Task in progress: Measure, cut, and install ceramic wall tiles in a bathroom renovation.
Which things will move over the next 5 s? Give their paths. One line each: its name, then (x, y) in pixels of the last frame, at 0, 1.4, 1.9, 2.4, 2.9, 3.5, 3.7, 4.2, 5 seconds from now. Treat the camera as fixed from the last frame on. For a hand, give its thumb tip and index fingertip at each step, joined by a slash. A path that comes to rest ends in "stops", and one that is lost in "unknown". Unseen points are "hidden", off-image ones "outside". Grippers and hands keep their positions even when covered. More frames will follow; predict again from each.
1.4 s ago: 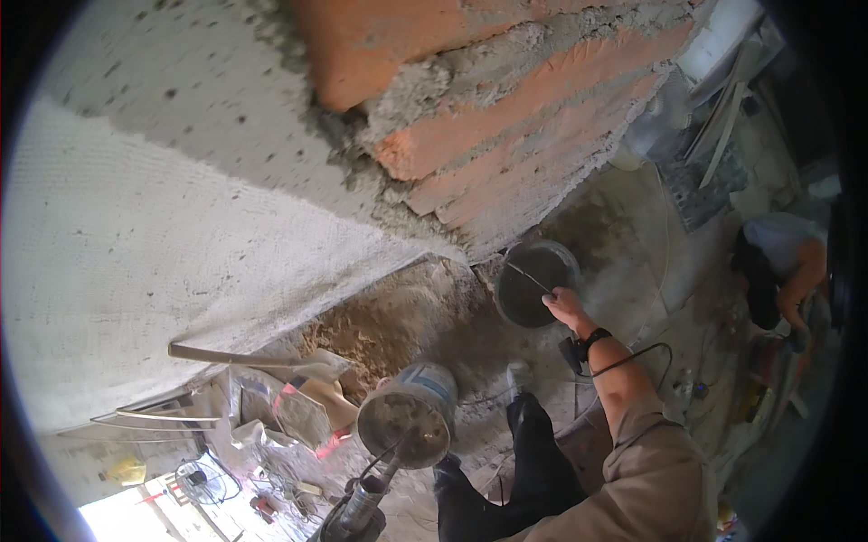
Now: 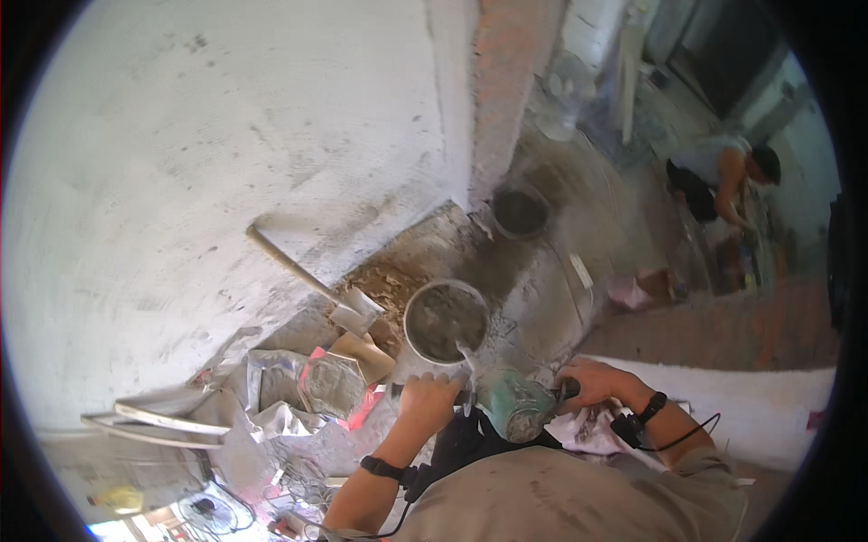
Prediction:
green electric mortar mixer: (510, 401) (464, 462) (484, 442) (496, 422) (501, 406) (497, 441) (497, 433) (502, 412) (527, 382)
left hand: (447, 395)/(450, 388) (415, 463)/(416, 457) (427, 448)/(426, 440) (428, 444)/(428, 435) (440, 432)/(438, 427) (440, 464)/(439, 452) (443, 459)/(444, 447) (440, 441)/(440, 431) (467, 415)/(463, 409)
right hand: (565, 414)/(558, 385) (513, 477)/(509, 457) (531, 446)/(527, 428) (545, 419)/(542, 404) (550, 403)/(548, 387) (545, 440)/(543, 427) (546, 429)/(545, 419) (551, 406)/(547, 391) (571, 372)/(567, 360)

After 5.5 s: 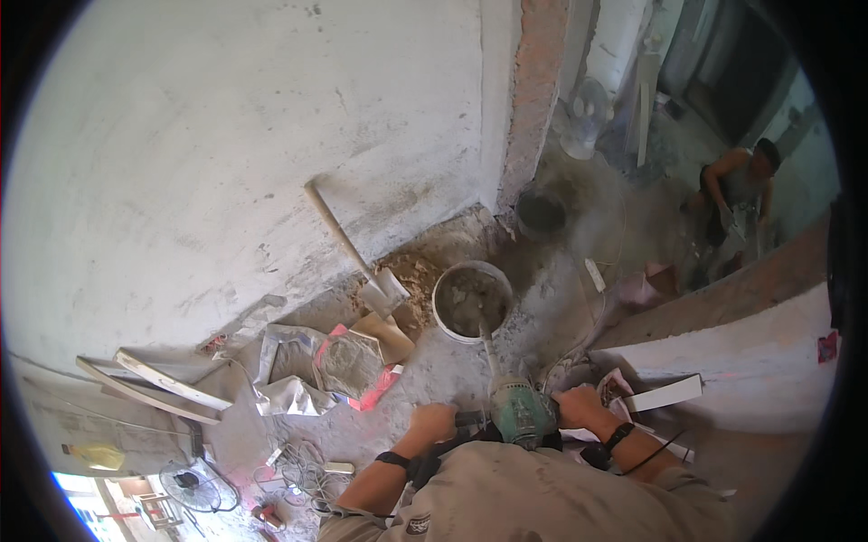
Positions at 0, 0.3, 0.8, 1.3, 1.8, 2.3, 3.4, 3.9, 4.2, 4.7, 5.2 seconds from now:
green electric mortar mixer: (519, 409) (517, 414) (514, 390) (508, 367) (503, 403) (524, 402) (539, 387) (544, 374) (538, 393) (537, 388) (544, 375)
left hand: (451, 423)/(450, 415) (445, 429)/(444, 421) (448, 427)/(446, 419) (456, 410)/(453, 400) (430, 404)/(433, 396) (450, 408)/(450, 400) (471, 400)/(473, 393) (475, 376)/(476, 371) (473, 390)/(473, 386) (473, 384)/(472, 381) (487, 408)/(484, 404)
right hand: (557, 415)/(560, 400) (554, 421)/(554, 403) (562, 373)/(554, 359) (549, 344)/(545, 334) (542, 409)/(544, 391) (562, 412)/(561, 386) (574, 388)/(571, 371) (576, 382)/(575, 369) (569, 403)/(567, 389) (568, 401)/(566, 389) (581, 378)/(581, 369)

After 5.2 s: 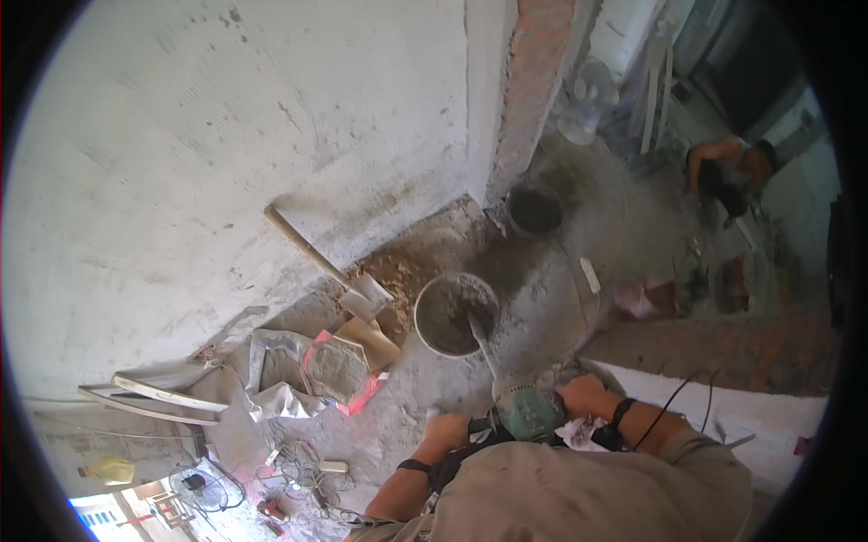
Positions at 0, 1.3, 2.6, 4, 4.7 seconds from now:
green electric mortar mixer: (526, 409) (531, 394) (521, 383) (521, 390) (527, 374)
left hand: (467, 439)/(465, 433) (491, 426)/(487, 421) (484, 418)/(484, 414) (475, 426)/(476, 419) (500, 416)/(498, 413)
right hand: (564, 415)/(564, 404) (564, 375)/(560, 366) (551, 356)/(548, 352) (558, 371)/(556, 363) (556, 349)/(554, 343)

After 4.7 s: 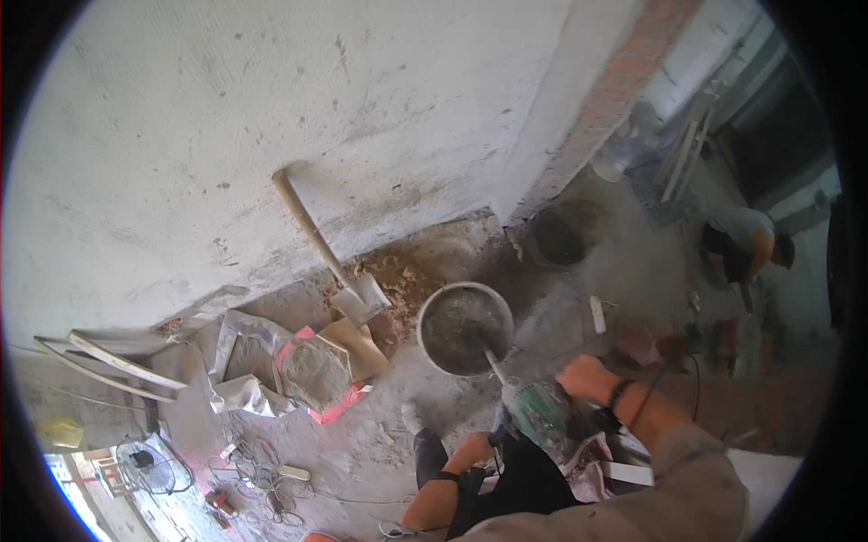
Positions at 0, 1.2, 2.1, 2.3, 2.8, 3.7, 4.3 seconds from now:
green electric mortar mixer: (534, 411) (545, 416) (534, 439) (533, 439) (529, 428) (540, 420) (521, 418)
left hand: (496, 450)/(492, 445) (505, 453)/(500, 447) (478, 466)/(477, 459) (474, 466)/(473, 459) (468, 465)/(467, 458) (490, 459)/(487, 453) (477, 459)/(474, 458)
right hand: (573, 389)/(572, 382) (578, 390)/(574, 383) (573, 426)/(571, 417) (574, 430)/(573, 418) (570, 411)/(569, 403) (590, 394)/(588, 388) (565, 393)/(562, 387)

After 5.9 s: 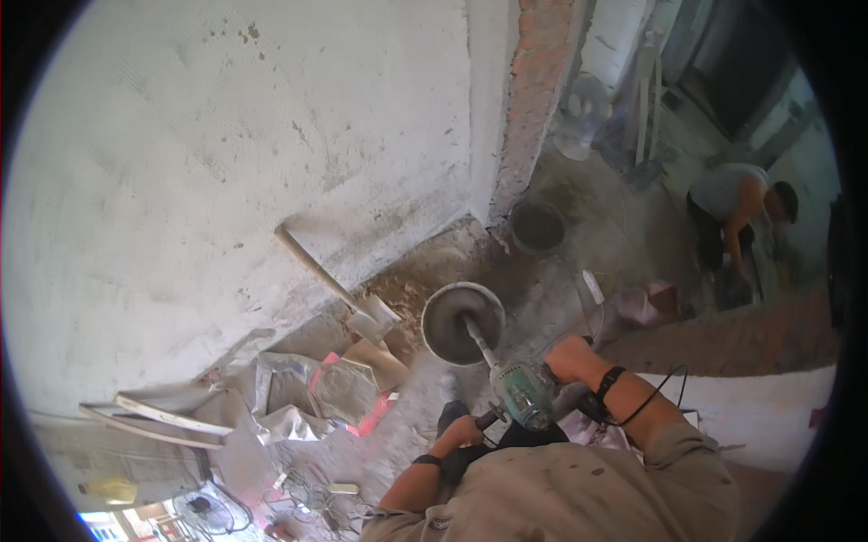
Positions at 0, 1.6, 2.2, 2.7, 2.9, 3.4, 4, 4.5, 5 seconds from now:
green electric mortar mixer: (522, 393) (521, 391) (511, 411) (528, 409) (532, 407) (527, 408) (525, 400) (513, 376) (535, 382)
left hand: (478, 432)/(479, 428) (492, 439)/(488, 437) (465, 437)/(463, 435) (487, 441)/(484, 436) (493, 440)/(491, 435) (481, 437)/(481, 431) (488, 448)/(487, 445) (491, 426)/(490, 422) (493, 425)/(491, 425)
right hand: (561, 368)/(559, 362) (559, 359)/(555, 354) (547, 392)/(545, 387) (559, 381)/(559, 380) (561, 374)/(562, 374) (563, 385)/(564, 383) (563, 373)/(560, 365) (540, 338)/(539, 334) (572, 355)/(570, 348)

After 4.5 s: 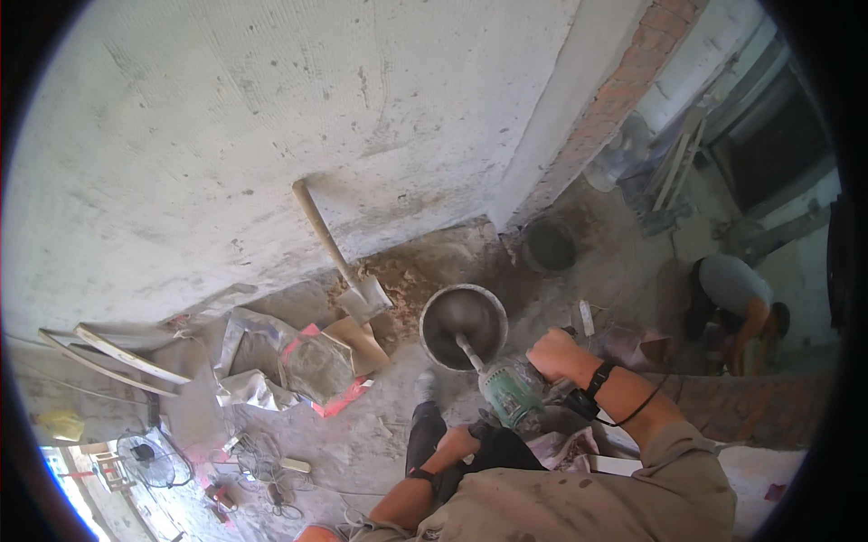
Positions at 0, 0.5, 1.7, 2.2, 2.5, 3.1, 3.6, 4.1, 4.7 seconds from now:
green electric mortar mixer: (510, 394) (528, 404) (482, 416) (500, 431) (505, 429) (500, 406) (514, 415) (504, 424) (521, 431)
left hand: (476, 439)/(473, 434) (476, 437)/(472, 436) (422, 425)/(423, 419) (442, 443)/(445, 435) (444, 446)/(445, 441) (445, 436)/(448, 430) (464, 443)/(466, 435) (442, 441)/(443, 432) (448, 442)/(449, 430)
right hand: (548, 364)/(547, 360) (571, 387)/(570, 379) (521, 427)/(523, 421) (541, 425)/(544, 419) (548, 426)/(549, 416) (544, 392)/(545, 383) (564, 400)/(560, 390) (542, 422)/(542, 412) (564, 432)/(562, 419)

